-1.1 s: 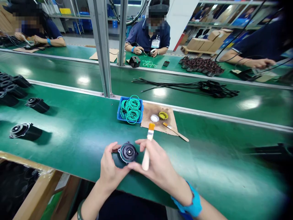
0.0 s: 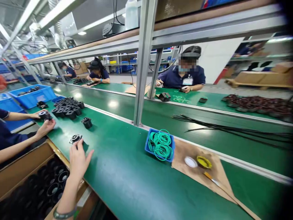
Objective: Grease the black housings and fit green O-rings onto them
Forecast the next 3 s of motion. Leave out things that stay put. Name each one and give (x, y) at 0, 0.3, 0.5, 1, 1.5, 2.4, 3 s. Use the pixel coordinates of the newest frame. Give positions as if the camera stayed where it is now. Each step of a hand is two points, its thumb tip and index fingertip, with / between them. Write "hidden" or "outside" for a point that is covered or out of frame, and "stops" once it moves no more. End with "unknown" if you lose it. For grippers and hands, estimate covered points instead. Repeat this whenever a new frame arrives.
black round housing: (76, 141) (80, 140) (107, 149) (145, 182) stops
wide wooden-handled brush: (253, 187) (276, 183) (189, 150) (169, 154) (161, 166) (164, 194) (213, 168)
green O-ring: hidden hidden hidden hidden (145, 179) (146, 186) hidden
left hand: (92, 147)/(83, 139) (85, 139)/(74, 133) (110, 153)/(102, 139) (142, 196)/(140, 166) (145, 195)/(141, 169) (137, 186)/(139, 182) (144, 188)/(136, 169)

